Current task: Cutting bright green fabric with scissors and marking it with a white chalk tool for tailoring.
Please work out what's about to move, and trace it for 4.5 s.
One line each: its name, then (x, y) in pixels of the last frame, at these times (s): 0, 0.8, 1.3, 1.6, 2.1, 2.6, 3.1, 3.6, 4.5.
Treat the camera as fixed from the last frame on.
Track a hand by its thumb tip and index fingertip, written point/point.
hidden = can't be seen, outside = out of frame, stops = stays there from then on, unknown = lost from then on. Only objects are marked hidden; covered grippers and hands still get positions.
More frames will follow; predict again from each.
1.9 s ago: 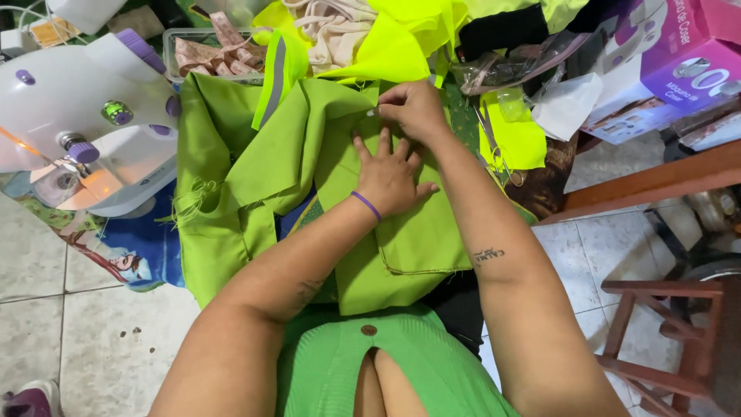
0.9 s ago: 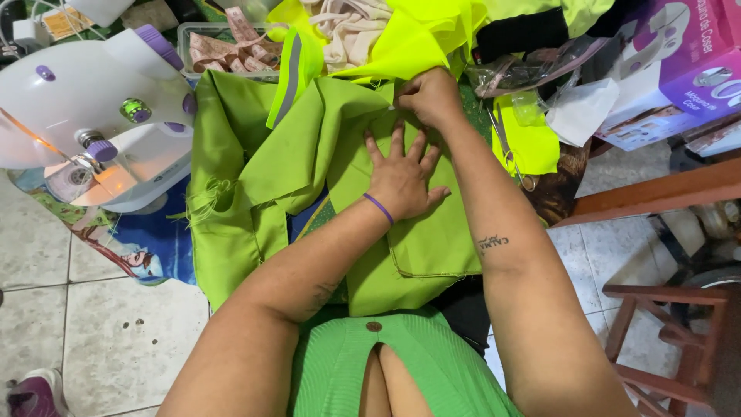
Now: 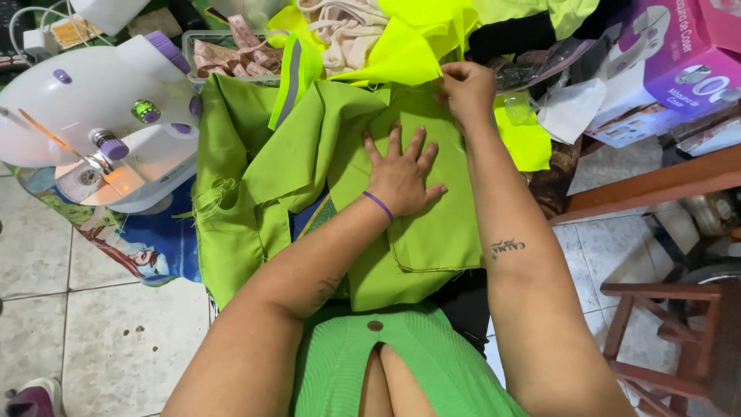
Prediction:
white tailor's chalk: hidden (380, 134) (374, 130) (373, 128) (375, 140) (376, 125) (377, 138) (377, 141) (387, 175)
large green fabric garment: (315, 176) (317, 182) (317, 182) (317, 182) (317, 182) (317, 182) (300, 159) (295, 158) (295, 148)
left hand: (449, 186)/(436, 141) (414, 229)/(399, 170) (415, 229)/(397, 173) (415, 229)/(397, 174) (414, 229)/(398, 172) (411, 230)/(401, 167) (358, 142)/(379, 119) (364, 140)/(383, 128) (389, 159)/(383, 135)
right hand: (431, 78)/(435, 70) (384, 138)/(384, 129) (379, 133)/(378, 126) (378, 131)/(377, 125) (379, 138)/(378, 132) (381, 124)/(381, 120) (386, 141)/(381, 133) (382, 144)/(377, 137) (385, 177)/(383, 170)

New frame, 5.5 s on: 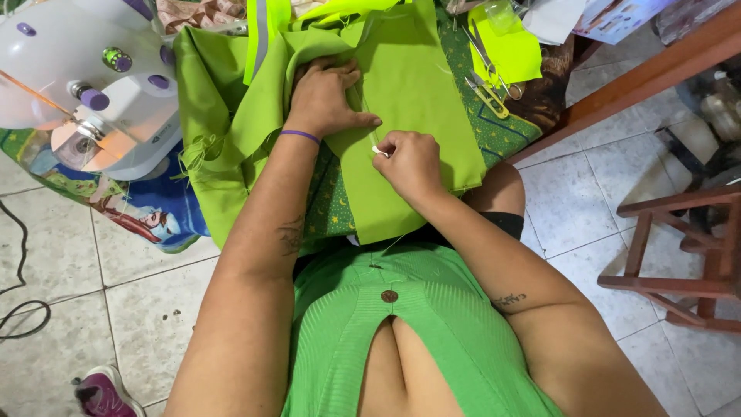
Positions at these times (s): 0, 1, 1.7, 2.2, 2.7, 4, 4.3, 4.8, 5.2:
white tailor's chalk: (380, 152) (398, 208) (483, 160) (461, 87) (447, 79) (472, 123) (495, 138) hidden hidden
left hand: (379, 123)/(357, 69) (378, 123)/(357, 67) (455, 141)/(459, 111) (474, 151)/(448, 86) (474, 152)/(448, 85) (473, 157)/(447, 77) (479, 162)/(452, 89) (476, 165)/(447, 93) (475, 167)/(447, 95)
right hand: (377, 155)/(377, 149) (402, 210)/(396, 206) (486, 163)/(488, 155) (460, 90)/(462, 82) (446, 83)/(449, 77) (477, 117)/(471, 116) (491, 138)/(495, 130) (444, 79)/(453, 69) (392, 41)/(415, 26)

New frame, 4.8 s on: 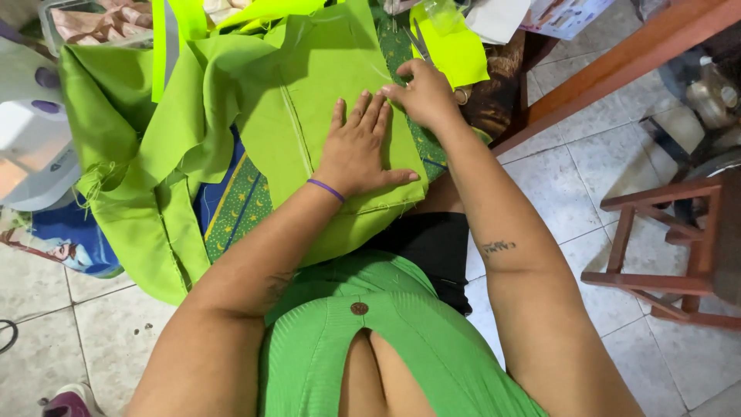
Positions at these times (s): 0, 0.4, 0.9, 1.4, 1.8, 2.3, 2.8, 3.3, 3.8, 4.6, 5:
green fabric pocket piece: (340, 133) (340, 133) (340, 133) (340, 133) (340, 133) (353, 130) (331, 113) stops
large green fabric garment: (232, 127) (232, 127) (237, 131) (244, 129) (244, 130) (243, 127) (240, 132) (255, 141) (256, 126) (227, 130) (227, 130)
left hand: (420, 177)/(388, 101) (418, 180)/(388, 104) (418, 177)/(387, 100) (327, 208)/(350, 196) (319, 226)/(347, 207) (337, 211)/(344, 211) (274, 149)/(298, 137) (231, 58)/(232, 62) (253, 56)/(257, 52) (390, 175)/(375, 77) (390, 177)/(373, 78)
right hand: (385, 86)/(397, 75) (333, 46)/(358, 28) (329, 38)/(337, 18) (337, 38)/(342, 25) (338, 36)/(344, 26) (333, 32)/(347, 8) (335, 38)/(343, 12) (325, 21)/(334, 14) outside (382, 65)/(386, 64) (377, 73)/(379, 71)

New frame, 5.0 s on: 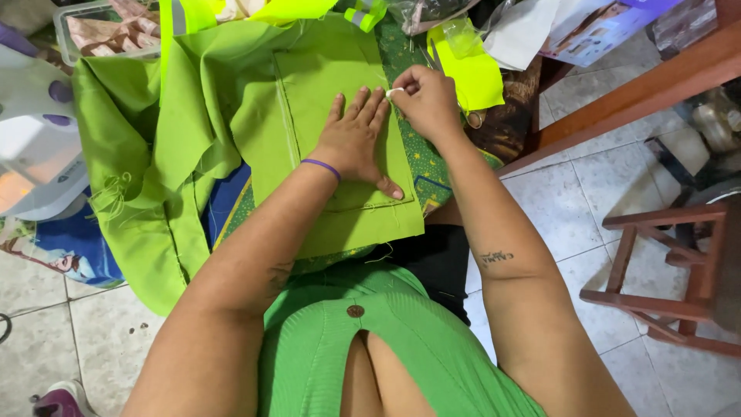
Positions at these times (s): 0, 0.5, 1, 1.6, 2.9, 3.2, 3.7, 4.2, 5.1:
white tailor's chalk: (394, 93) (415, 167) (394, 194) (311, 221) (426, 195) (432, 187) (418, 198) (407, 158) (402, 63)
left hand: (400, 200)/(389, 98) (400, 200)/(390, 100) (363, 178)/(363, 103) (310, 215)/(340, 142) (313, 216)/(338, 142) (341, 227)/(366, 162) (390, 275)/(414, 198) (377, 262)/(413, 198) (393, 247)/(400, 206)
right hand: (393, 93)/(395, 92) (417, 163)/(415, 163) (393, 197)/(395, 193) (308, 222)/(311, 220) (432, 195)/(431, 195) (434, 190)/(432, 183) (415, 193)/(418, 189) (400, 150)/(403, 147) (402, 78)/(405, 61)

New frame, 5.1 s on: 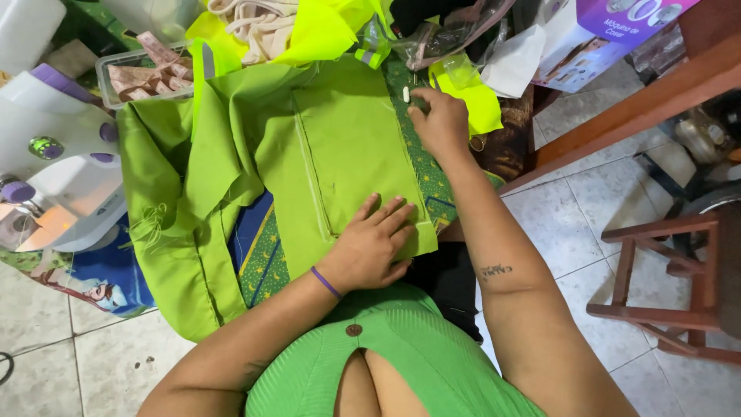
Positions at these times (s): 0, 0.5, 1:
green fabric pocket piece: (357, 156) (345, 152) (121, 81)
left hand: (410, 265)/(414, 225) (330, 181)/(304, 132) (204, 87)/(224, 36)
right hand: (409, 109)/(411, 94) (467, 177)/(469, 162) (461, 171)/(456, 156)

